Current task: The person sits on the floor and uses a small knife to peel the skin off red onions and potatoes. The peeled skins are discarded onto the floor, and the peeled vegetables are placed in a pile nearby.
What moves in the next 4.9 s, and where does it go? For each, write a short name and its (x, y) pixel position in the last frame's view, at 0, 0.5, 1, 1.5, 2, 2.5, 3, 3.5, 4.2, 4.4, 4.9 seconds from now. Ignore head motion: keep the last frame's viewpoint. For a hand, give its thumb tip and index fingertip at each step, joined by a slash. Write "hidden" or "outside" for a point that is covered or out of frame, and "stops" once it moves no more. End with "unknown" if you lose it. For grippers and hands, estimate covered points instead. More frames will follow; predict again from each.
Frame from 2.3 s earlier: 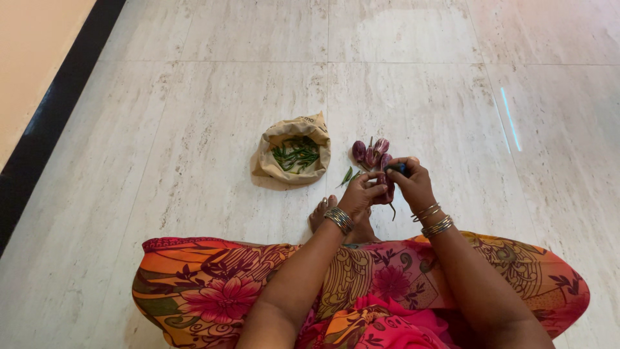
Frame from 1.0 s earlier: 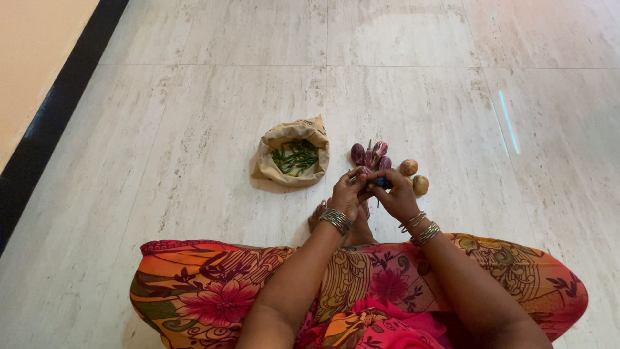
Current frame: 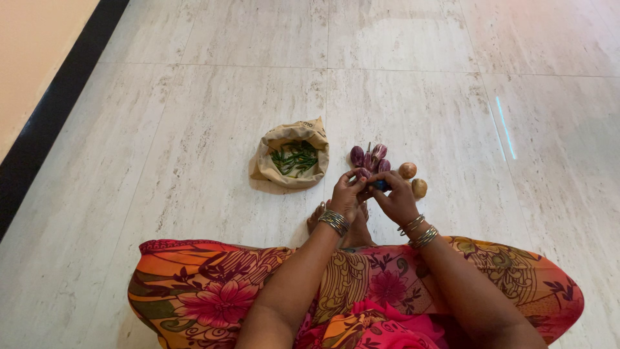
small blue-handled knife: (374, 183) (388, 174) (382, 177) (376, 182) (387, 176) (375, 183) (382, 180) (383, 177) (372, 184) (379, 178) (376, 182)
small purple eggplant: (363, 179) (377, 182) (372, 180) (363, 178) (378, 185) (363, 182) (370, 185) (370, 180) (361, 175) stops
left hand: (364, 178)/(362, 170) (379, 187)/(377, 171) (375, 183)/(374, 172) (365, 177)/(362, 167) (379, 191)/(378, 176) (365, 176)/(364, 172) (372, 182)/(372, 174) (364, 180)/(369, 168) (362, 177)/(359, 165) (367, 179)/(366, 164) (368, 183)/(365, 170)
right hand: (372, 189)/(371, 180) (387, 179)/(387, 172) (381, 180)/(382, 172) (371, 187)/(373, 178) (385, 180)/(385, 174) (371, 188)/(372, 180) (377, 184)/(378, 177) (379, 181)/(380, 174) (368, 188)/(368, 180) (376, 182)/(376, 174) (373, 186)/(373, 176)

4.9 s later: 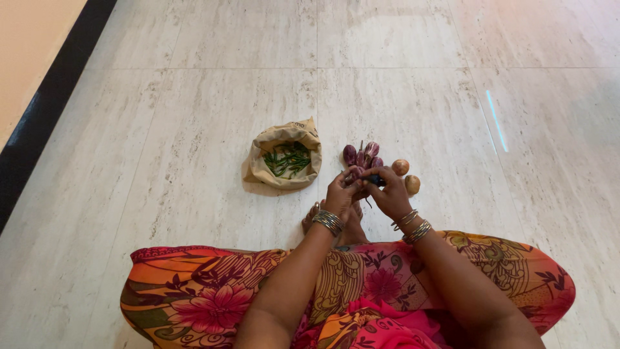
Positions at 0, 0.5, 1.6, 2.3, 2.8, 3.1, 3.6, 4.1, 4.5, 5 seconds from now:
small purple eggplant: (356, 176) (368, 180) (370, 183) (361, 176) (365, 182) (355, 178) (373, 187) (356, 178) (368, 185) (356, 179)
left hand: (361, 180)/(357, 168) (366, 180)/(365, 169) (371, 188)/(367, 176) (358, 178)/(355, 168) (368, 185)/(365, 176) (355, 175)/(356, 169) (374, 188)/(372, 177) (353, 174)/(354, 169) (369, 184)/(367, 176) (357, 175)/(356, 170)
right hand: (365, 184)/(365, 174) (378, 174)/(376, 167) (378, 176)/(376, 170) (371, 178)/(369, 171) (371, 180)/(370, 173) (365, 183)/(363, 174) (375, 176)/(375, 169) (365, 183)/(364, 174) (373, 178)/(373, 171) (364, 183)/(362, 174)

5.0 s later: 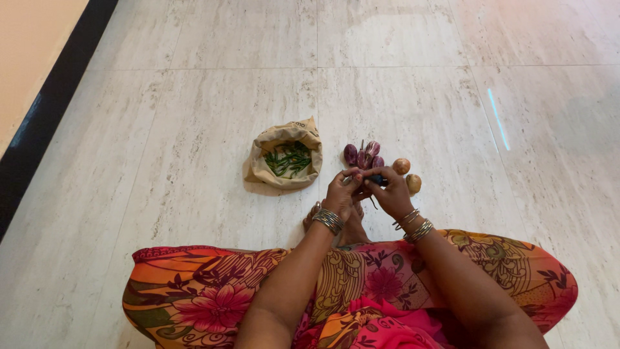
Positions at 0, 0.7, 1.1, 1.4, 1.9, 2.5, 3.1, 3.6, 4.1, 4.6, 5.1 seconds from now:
small blue-handled knife: (370, 179) (370, 180) (381, 173) (375, 176) (374, 177) (369, 181) (377, 175) stops
small purple eggplant: (357, 178) (356, 178) (374, 187) (365, 182) (362, 180) (354, 178) (369, 182) (359, 176) (366, 181) (360, 177) (360, 179)
left hand: (359, 175)/(358, 170) (359, 177)/(359, 169) (376, 192)/(378, 176) (367, 181)/(367, 172) (364, 179)/(364, 172) (357, 175)/(356, 169) (370, 184)/(370, 174) (356, 176)/(356, 167) (367, 181)/(367, 172) (361, 176)/(362, 168) (364, 179)/(366, 172)
right hand: (366, 182)/(364, 174) (368, 184)/(367, 175) (377, 175)/(377, 168) (372, 179)/(372, 172) (370, 180)/(370, 173) (364, 185)/(364, 176) (373, 176)/(373, 170) stops

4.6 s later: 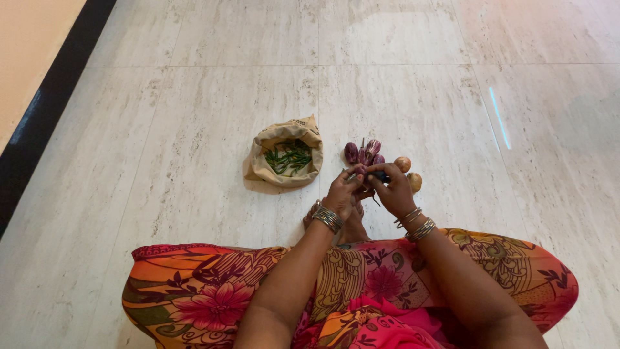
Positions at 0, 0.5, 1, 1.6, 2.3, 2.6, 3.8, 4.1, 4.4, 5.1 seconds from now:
small blue-handled knife: (373, 175) (373, 175) (378, 172) (369, 180) (373, 177) (370, 179) (381, 172) (368, 180) (367, 178) (404, 145)
small purple eggplant: (360, 175) (361, 178) (367, 180) (357, 176) (361, 176) (357, 173) (370, 182) (357, 175) (355, 176) (400, 141)
left hand: (361, 175)/(363, 166) (365, 178)/(366, 171) (370, 181)/(369, 173) (360, 174)/(359, 168) (364, 179)/(364, 166) (360, 176)/(359, 165) (372, 186)/(370, 174) (359, 174)/(355, 167) (359, 174)/(351, 169) (347, 156)/(345, 152)
right hand: (369, 178)/(369, 169) (370, 178)/(369, 170) (374, 174)/(374, 167) (366, 181)/(364, 173) (370, 179)/(368, 171) (367, 180)/(365, 172) (376, 173)/(376, 166) (366, 183)/(364, 173) (365, 182)/(365, 170) (393, 153)/(403, 138)

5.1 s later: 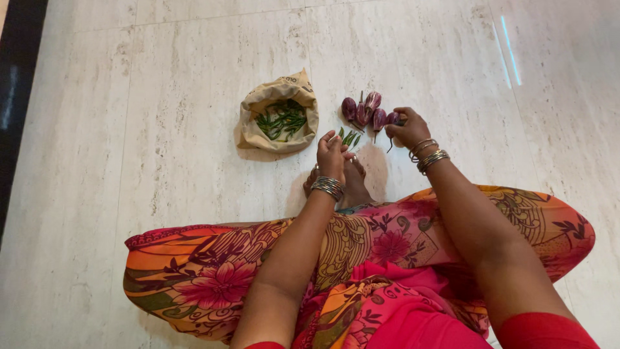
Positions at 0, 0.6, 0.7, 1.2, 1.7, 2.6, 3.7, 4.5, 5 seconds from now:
small blue-handled knife: (398, 119) hidden hidden hidden hidden hidden (378, 83) (380, 131) (385, 140)
small purple eggplant: (392, 120) (378, 84) (377, 85) (368, 94) (359, 102) stops
oblong pale potato: hidden hidden hidden hidden hidden hidden (321, 92) (370, 145) (376, 148)
left hand: (338, 137)/(335, 132) (344, 129)/(342, 125) (341, 122)/(339, 119) (296, 108)/(297, 102) (297, 109)/(297, 99) (314, 92)/(311, 103) (317, 80)/(327, 84) (358, 137)/(372, 136) (364, 140)/(377, 139)
right hand: (387, 129)/(396, 111) (370, 85)/(383, 70) (370, 85)/(381, 72) (366, 85)/(366, 80) (405, 108)/(401, 104) (389, 101)/(379, 87) (375, 70)/(374, 68) (385, 134)/(382, 123) (392, 146)/(386, 141)

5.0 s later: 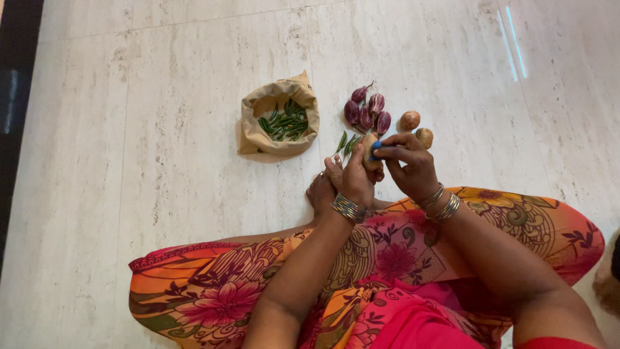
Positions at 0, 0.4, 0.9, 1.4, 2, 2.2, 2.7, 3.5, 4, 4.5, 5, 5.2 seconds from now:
small blue-handled knife: (378, 149) (371, 158) (381, 165) (376, 167) (384, 150) (373, 165) (376, 160) (366, 172) (371, 172) (379, 164) (370, 176) (376, 167)
oblong pale potato: (371, 152) (364, 153) (375, 161) (369, 160) (376, 164) (369, 164) (369, 167) (361, 162) (358, 164) (367, 170) (358, 159) (365, 158)
left hand: (358, 145)/(371, 142) (352, 149)/(365, 140) (368, 155)/(373, 148) (359, 151)/(371, 148) (364, 154)/(376, 151) (358, 150)/(371, 154) (361, 153)/(373, 161) (351, 150)/(365, 150) (348, 149)/(357, 152) (362, 152)/(365, 153) (348, 151)/(359, 145) (356, 154)/(366, 143)
right hand: (386, 155)/(379, 151) (381, 163)/(372, 160) (392, 169)/(384, 162) (378, 178)/(376, 170) (386, 158)/(384, 150) (377, 176)/(372, 166) (378, 164)/(376, 160) (369, 176)/(369, 169) (369, 179)/(375, 167) (376, 169)/(383, 160) (364, 182)/(370, 173) (370, 172)/(377, 163)

